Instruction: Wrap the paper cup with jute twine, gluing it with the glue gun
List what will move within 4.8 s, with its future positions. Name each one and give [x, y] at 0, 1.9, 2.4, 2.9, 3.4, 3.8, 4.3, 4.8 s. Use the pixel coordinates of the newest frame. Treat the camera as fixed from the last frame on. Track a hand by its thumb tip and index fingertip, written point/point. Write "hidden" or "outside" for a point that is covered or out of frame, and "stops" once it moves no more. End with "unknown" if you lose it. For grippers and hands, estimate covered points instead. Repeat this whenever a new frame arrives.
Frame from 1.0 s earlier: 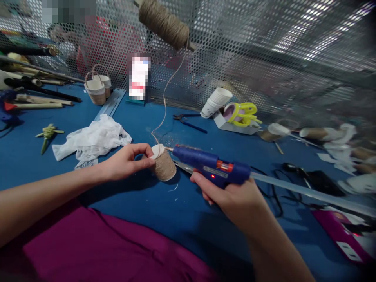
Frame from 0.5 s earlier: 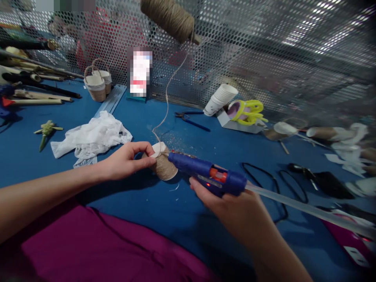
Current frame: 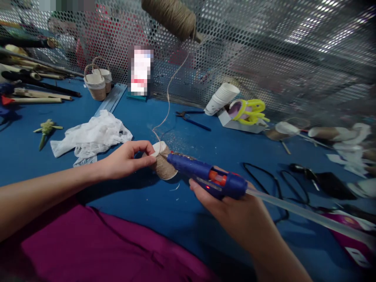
blue hot glue gun: [209, 177] [213, 174] [210, 178] [215, 174] [216, 173] [218, 170] [215, 175] hidden
right hand: [201, 184]/[192, 183] [211, 181]/[192, 183] [204, 182]/[189, 186] [218, 183]/[193, 182] [222, 184]/[195, 182] stops

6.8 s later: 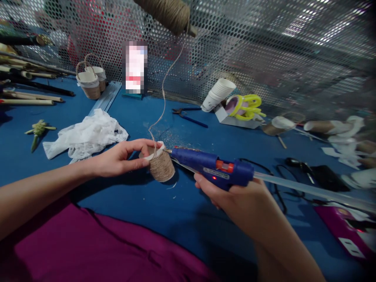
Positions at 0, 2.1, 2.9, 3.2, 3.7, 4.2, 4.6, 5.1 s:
twine-wrapped paper cup: [161, 163] [160, 162] [160, 163] [161, 163] [163, 169] [165, 179] [165, 188] [165, 187]
blue hot glue gun: [214, 168] [207, 175] [209, 164] [209, 160] [209, 138] [196, 143] stops
jute twine strand: [164, 97] [164, 97] [164, 97] [164, 97] [164, 97] [164, 97] [170, 99] [189, 101]
left hand: [149, 161]/[144, 164] [151, 159]/[145, 163] [150, 160]/[145, 163] [150, 160]/[144, 163] [153, 165]/[146, 168] [155, 173]/[148, 177] [157, 182]/[150, 186] [157, 177]/[150, 181]
right hand: [209, 181]/[188, 178] [192, 187]/[193, 195] unknown

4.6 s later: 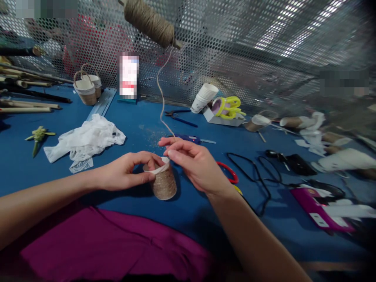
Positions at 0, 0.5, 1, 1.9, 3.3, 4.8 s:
twine-wrapped paper cup: [163, 179] [164, 179] [164, 181] [170, 178] [162, 178] [161, 170]
jute twine strand: [163, 103] [179, 105] [178, 106] [177, 105] [176, 103] [159, 97]
left hand: [156, 175]/[150, 179] [156, 170]/[149, 174] [155, 171]/[149, 175] [153, 173]/[151, 176] [159, 175]/[153, 178] [154, 165]/[149, 167]
right hand: [167, 154]/[166, 157] [178, 152]/[181, 156] [175, 154]/[178, 158] [174, 152]/[172, 158] [169, 158]/[173, 163] [194, 151]/[193, 148]

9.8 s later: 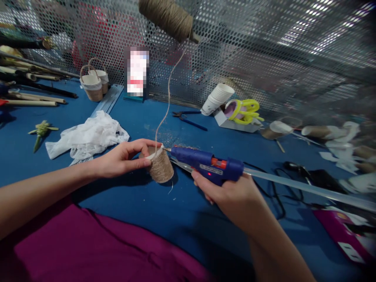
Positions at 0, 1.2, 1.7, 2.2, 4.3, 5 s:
blue hot glue gun: [209, 164] [210, 171] [208, 173] [208, 162] [212, 165] [205, 143]
right hand: [209, 176]/[188, 173] [216, 183]/[193, 181] [217, 185]/[192, 182] [194, 169]/[199, 183] [199, 175]/[200, 190] [198, 146]/[203, 154]

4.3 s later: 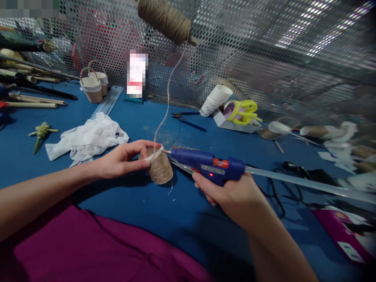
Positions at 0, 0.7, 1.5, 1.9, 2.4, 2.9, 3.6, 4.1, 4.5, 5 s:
twine-wrapped paper cup: [160, 165] [160, 167] [166, 179] [165, 184] [165, 188] [162, 185] [165, 188] [167, 185] [162, 187] [162, 187]
blue hot glue gun: [210, 165] [204, 144] [200, 150] stops
jute twine strand: [168, 98] [168, 98] [182, 97] [191, 100] [190, 102] [191, 102] [187, 98] [184, 98] stops
left hand: [151, 162]/[145, 166] [151, 165]/[145, 168] [157, 178]/[150, 182] [157, 176]/[150, 179] [157, 176]/[148, 181] [155, 173]/[149, 178] [156, 175]/[150, 181] [161, 189]/[155, 181] [162, 177]/[155, 180] [159, 178]/[153, 180]
right hand: [198, 176]/[199, 190] [197, 147]/[202, 154] [165, 159]/[162, 164] [183, 158]/[184, 162] [180, 160]/[181, 163] [181, 159]/[182, 165] [176, 158]/[180, 167] [173, 159]/[175, 166] [166, 162]/[168, 167] [168, 161]/[173, 167]

